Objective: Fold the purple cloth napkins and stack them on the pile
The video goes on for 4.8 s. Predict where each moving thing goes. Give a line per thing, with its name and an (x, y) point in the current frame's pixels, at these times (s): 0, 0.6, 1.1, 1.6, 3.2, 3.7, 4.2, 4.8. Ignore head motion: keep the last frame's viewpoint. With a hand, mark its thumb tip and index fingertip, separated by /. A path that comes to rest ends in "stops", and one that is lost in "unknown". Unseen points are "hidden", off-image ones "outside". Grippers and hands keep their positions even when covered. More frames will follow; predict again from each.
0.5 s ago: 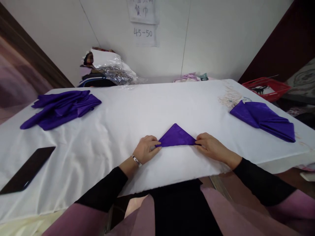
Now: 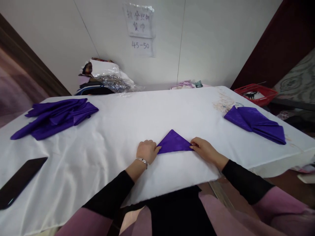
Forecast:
left hand: (160, 146)/(157, 150) (172, 160)/(172, 143) (173, 160)/(172, 143) (166, 161)/(162, 145) (164, 153)/(160, 139) unknown
right hand: (191, 146)/(191, 146) (179, 150)/(173, 139) (176, 156)/(178, 139) (179, 157)/(180, 139) (171, 149)/(172, 133) (171, 139)/(175, 135) (174, 144)/(174, 138) (184, 148)/(178, 142)

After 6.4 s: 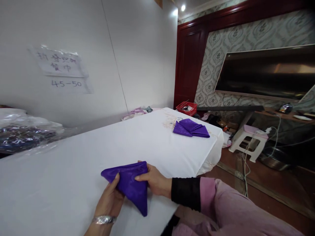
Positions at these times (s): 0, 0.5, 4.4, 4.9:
purple cloth napkin: (132, 182) (138, 166) (171, 128) (171, 128)
right hand: (135, 181)/(136, 166) (147, 168)/(144, 163) (170, 130)/(174, 126) (172, 129)/(176, 127)

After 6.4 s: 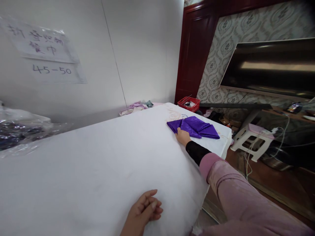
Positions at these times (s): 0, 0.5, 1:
right hand: (177, 134)/(178, 131) (171, 134)/(172, 125) (169, 137)/(171, 131)

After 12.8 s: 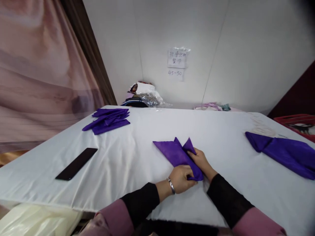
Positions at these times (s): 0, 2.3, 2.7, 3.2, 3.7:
purple cloth napkin: (178, 155) (187, 155) (184, 155) (188, 158) (198, 149)
left hand: (197, 183)/(193, 181) (173, 146)/(180, 140) (172, 143)/(176, 140) (162, 141)/(164, 138) (186, 126)/(183, 115)
right hand: (187, 151)/(185, 150) (196, 147)/(196, 133) (186, 153)/(188, 153) (203, 161)/(202, 152) (217, 137)/(214, 138)

